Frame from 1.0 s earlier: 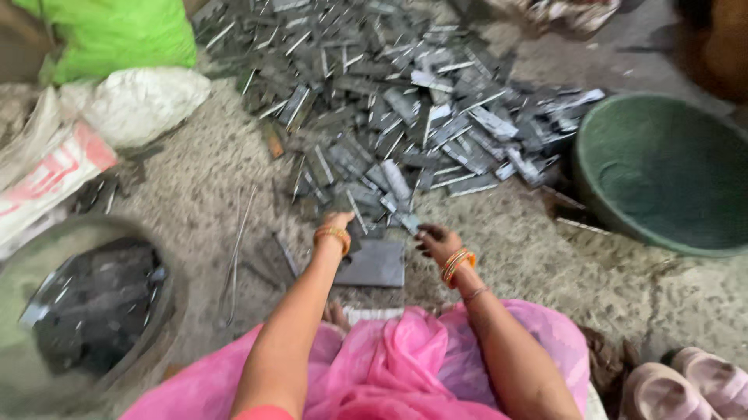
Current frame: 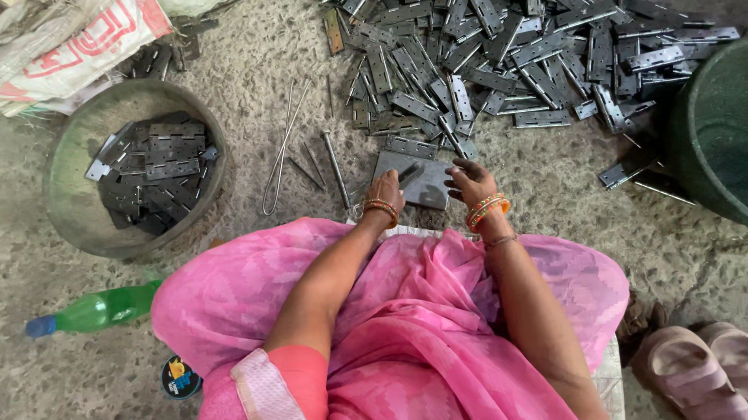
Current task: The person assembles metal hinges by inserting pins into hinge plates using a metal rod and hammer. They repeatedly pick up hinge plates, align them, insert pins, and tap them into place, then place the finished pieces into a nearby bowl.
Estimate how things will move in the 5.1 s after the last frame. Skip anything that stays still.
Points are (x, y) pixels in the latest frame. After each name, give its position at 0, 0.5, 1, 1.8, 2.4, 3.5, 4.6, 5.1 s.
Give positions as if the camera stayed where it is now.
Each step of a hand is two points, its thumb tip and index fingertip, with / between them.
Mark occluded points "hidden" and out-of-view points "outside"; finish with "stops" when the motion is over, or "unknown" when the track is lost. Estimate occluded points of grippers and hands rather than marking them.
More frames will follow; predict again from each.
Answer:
dark metal hinge: (409, 175) (466, 182) (449, 178) (417, 163) (397, 163) (127, 211) stops
dark metal hinge: (411, 147) (411, 147) (411, 147) (411, 147) (411, 147) (411, 147) (420, 124) (416, 108)
left hand: (405, 184)/(399, 168) (461, 205)/(452, 172) (442, 182)/(435, 184) (408, 168)/(411, 140) (388, 155)/(390, 134) (384, 125)/(382, 120) (429, 121)/(430, 121) (410, 131)/(404, 114)
right hand: (447, 159)/(447, 150) (449, 173)/(446, 178) (443, 182)/(445, 180) (472, 159)/(459, 163) (459, 162)/(456, 160) (457, 152)/(456, 149) (454, 138)/(452, 135) (452, 144)/(448, 140)

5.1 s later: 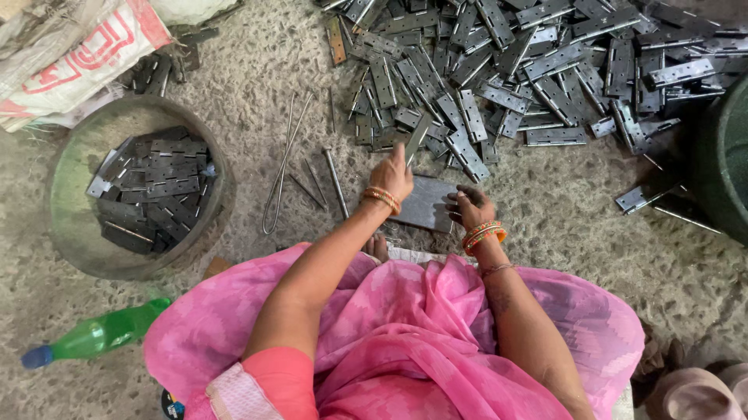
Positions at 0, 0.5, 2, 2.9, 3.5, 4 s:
dark metal hinge: (417, 138) (412, 145) (449, 199) (434, 210) (427, 199) (427, 199)
left hand: (410, 164)/(404, 146) (412, 169)/(399, 151) (440, 209)/(430, 202) (426, 212)/(416, 200) (390, 133)/(392, 117) (396, 144)/(395, 127)
right hand: (455, 180)/(452, 173) (441, 189)/(437, 182) (440, 191)/(439, 189) (434, 196)/(441, 182) (440, 190)/(442, 179) (441, 186)/(447, 175)

